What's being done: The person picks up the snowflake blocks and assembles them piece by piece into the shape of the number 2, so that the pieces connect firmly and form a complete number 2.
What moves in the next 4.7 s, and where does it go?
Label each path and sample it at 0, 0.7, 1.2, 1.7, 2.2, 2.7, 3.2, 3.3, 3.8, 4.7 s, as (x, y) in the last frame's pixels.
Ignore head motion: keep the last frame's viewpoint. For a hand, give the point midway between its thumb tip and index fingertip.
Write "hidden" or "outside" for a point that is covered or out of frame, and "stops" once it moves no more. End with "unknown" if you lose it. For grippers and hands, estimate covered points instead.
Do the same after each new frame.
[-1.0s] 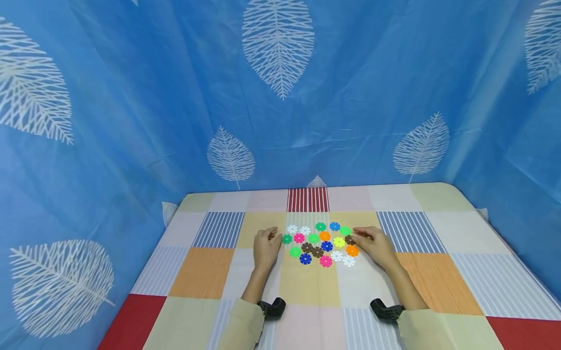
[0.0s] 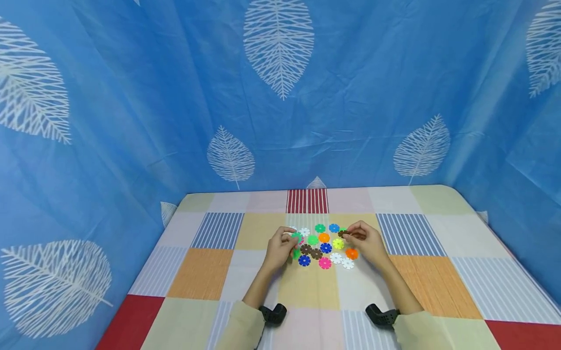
dark green snowflake block: (296, 236) (312, 236) (312, 235) (301, 237) (302, 238) (304, 240) (303, 240) (303, 249) (298, 259) (286, 252)
brown snowflake block: (343, 233) (321, 237) (321, 237) (310, 237) (311, 239) (311, 242) (311, 243) (310, 246) (303, 251) hidden
brown snowflake block: (316, 254) (316, 254) (316, 254) (316, 254) (322, 239) (320, 241) (318, 241) (317, 242) (309, 246) (292, 237)
left hand: (299, 235) (314, 236) (314, 236) (303, 237) (304, 239) (307, 241) (306, 241) (304, 240) (312, 246) (292, 237)
right hand: (349, 235) (328, 242) (327, 241) (318, 252) (328, 240) (327, 241) (325, 240) (323, 240) (318, 243) (308, 269)

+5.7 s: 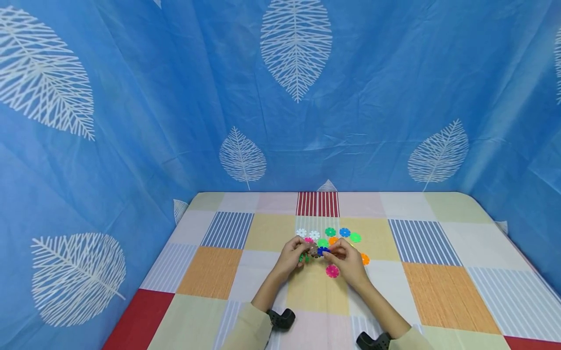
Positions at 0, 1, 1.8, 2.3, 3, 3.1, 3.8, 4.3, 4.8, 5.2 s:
dark green snowflake block: (302, 258) (294, 251) (274, 245) (290, 251) (295, 255) (301, 258) (301, 266) (301, 267) stops
brown snowflake block: (312, 250) (302, 239) (278, 234) (296, 238) (301, 242) (307, 245) (307, 253) hidden hidden hidden
dark blue snowflake block: (323, 251) (311, 241) (286, 231) (304, 236) (308, 237) (314, 239) (314, 245) (318, 250) stops
pink snowflake block: (309, 241) (309, 241) (310, 243) (311, 244) (332, 246) (331, 247) (330, 252) (329, 249) (327, 252) (326, 254)
white snowflake block: hidden hidden (364, 272) (387, 284) stops
orange snowflake block: (365, 259) (365, 259) (365, 259) (387, 263) stops
white snowflake block: hidden hidden (354, 265) (378, 271) stops
dark green snowflake block: (330, 231) (330, 231) (334, 230) (342, 229) stops
orange snowflake block: (333, 241) hidden (346, 240) (360, 239) stops
yellow snowflake block: hidden hidden (357, 245) (372, 247) stops
dark blue snowflake block: (336, 253) (336, 253) (350, 252) (373, 256) stops
left hand: (311, 247) (302, 240) (279, 234) (296, 235) (304, 236) (309, 240) (311, 245) (315, 249) stops
right hand: (328, 254) (325, 247) (312, 241) (329, 245) (328, 254) (332, 250) (330, 252) (332, 248) (331, 250) (329, 251)

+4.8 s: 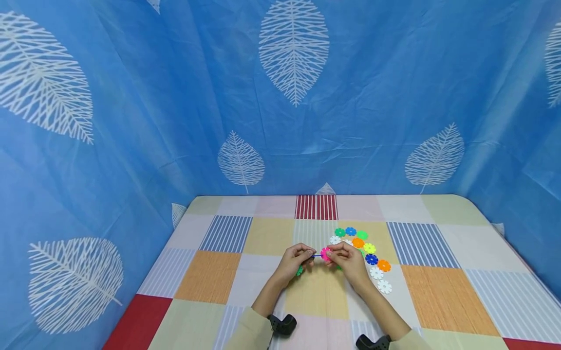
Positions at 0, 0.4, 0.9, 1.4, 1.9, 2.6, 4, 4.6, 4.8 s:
dark green snowflake block: (300, 271) (298, 274) (300, 272) (306, 278) (303, 286) (305, 288) (313, 291) stops
brown snowflake block: hidden hidden (307, 259) (303, 260) hidden hidden (312, 275) stops
pink snowflake block: (326, 255) (325, 257) (318, 244) (312, 244) (314, 251) (316, 253) stops
light green snowflake block: (342, 264) (342, 264) (342, 264) (343, 264) (327, 253) (323, 255) (324, 255) (331, 249) (326, 252)
right hand: (330, 253) (328, 254) (335, 252) (343, 266) (331, 256) (327, 260) (325, 257) (330, 253) (329, 253)

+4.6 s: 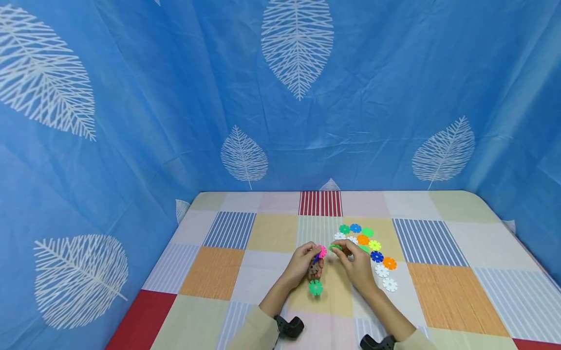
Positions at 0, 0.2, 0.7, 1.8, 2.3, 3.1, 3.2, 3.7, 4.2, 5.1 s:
dark blue snowflake block: (316, 260) (316, 260) (314, 262) (314, 260) hidden hidden hidden hidden hidden (306, 267)
pink snowflake block: (322, 252) (322, 252) (322, 258) (321, 256) (319, 255) (318, 256) (318, 256) (317, 255) (318, 256) (308, 256)
light green snowflake block: (336, 247) (330, 249) (328, 253) (328, 251) (327, 251) (327, 253) (326, 253) (325, 253) (326, 251) (311, 247)
brown snowflake block: hidden hidden hidden (348, 245) (336, 249) (334, 252) (334, 252) (333, 251) (332, 250) (316, 241)
right hand: (334, 250) (334, 251) (330, 253) (350, 243) (340, 247) (338, 249) (338, 249) (338, 248) (336, 246) (362, 284)

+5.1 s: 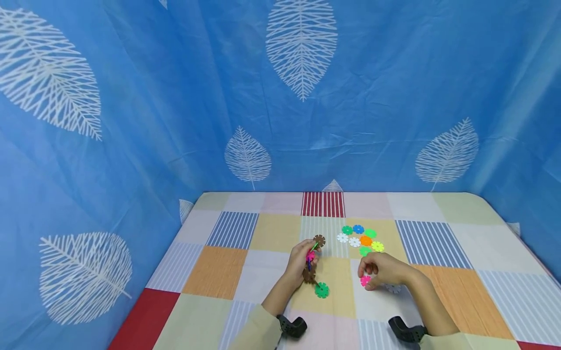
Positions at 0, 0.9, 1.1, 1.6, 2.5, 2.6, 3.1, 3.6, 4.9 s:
light green snowflake block: (314, 247) (318, 250) (319, 252) (321, 256) (317, 254) (317, 255) (316, 254) (316, 253) (320, 256)
brown snowflake block: (319, 241) (322, 244) (324, 246) stops
pink snowflake block: (366, 281) (369, 282) (366, 277) (338, 250) (331, 249) (331, 250) (330, 249) (330, 247) (333, 253)
white snowflake block: (393, 286) (393, 286) (393, 286) (393, 286) (393, 286) (393, 286) (393, 286) (392, 283) (342, 256)
right hand: (366, 284) (370, 284) (366, 277) (341, 254) (348, 248) (362, 248) (400, 286) (395, 283) (349, 255)

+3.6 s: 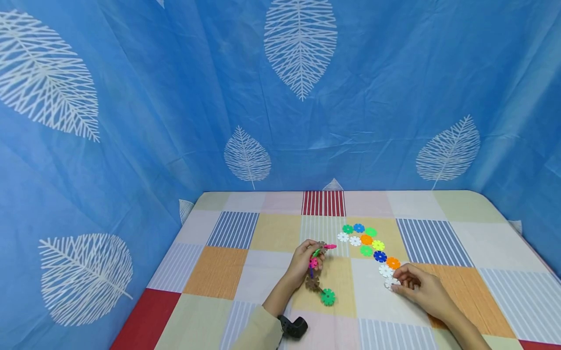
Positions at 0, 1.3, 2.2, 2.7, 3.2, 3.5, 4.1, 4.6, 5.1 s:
dark green snowflake block: (328, 297) (322, 299) (323, 300) (324, 300) (323, 296) (339, 286) (350, 268) (352, 290) (347, 306)
brown snowflake block: hidden hidden hidden hidden hidden (330, 282) (344, 274) (342, 293) (336, 307)
brown snowflake block: (312, 284) (308, 285) (309, 285) (309, 285) (308, 281) (320, 278) (336, 278) (332, 295) (325, 305)
dark blue snowflake block: (311, 273) hidden hidden hidden hidden (315, 269) (327, 275) (324, 290) (317, 297)
pink snowflake block: (314, 262) (315, 265) (315, 265) (315, 266) (311, 261) (310, 261) (318, 272) (316, 283) (312, 287)
light green snowflake block: (316, 253) (320, 256) hidden hidden (315, 251) (312, 250) (315, 261) (314, 270) (313, 274)
pink snowflake block: (330, 247) (333, 253) (333, 256) (333, 254) (328, 246) (319, 238) (314, 246) (318, 254) (321, 260)
white snowflake block: (392, 283) (343, 255) (343, 258) (342, 256) (338, 246) (326, 233) (314, 237) (323, 247) (330, 255)
orange snowflake block: (393, 262) (393, 262) (393, 262) (393, 262) (393, 262) (393, 262) (393, 262) (368, 247) (340, 254)
left hand: (323, 248) (324, 253) (324, 255) (325, 254) (322, 244) (317, 242) (320, 248) (329, 252) (332, 260)
right hand: (395, 283) (349, 255) (348, 257) (348, 255) (360, 245) (389, 249) (395, 262) (370, 252) (343, 258)

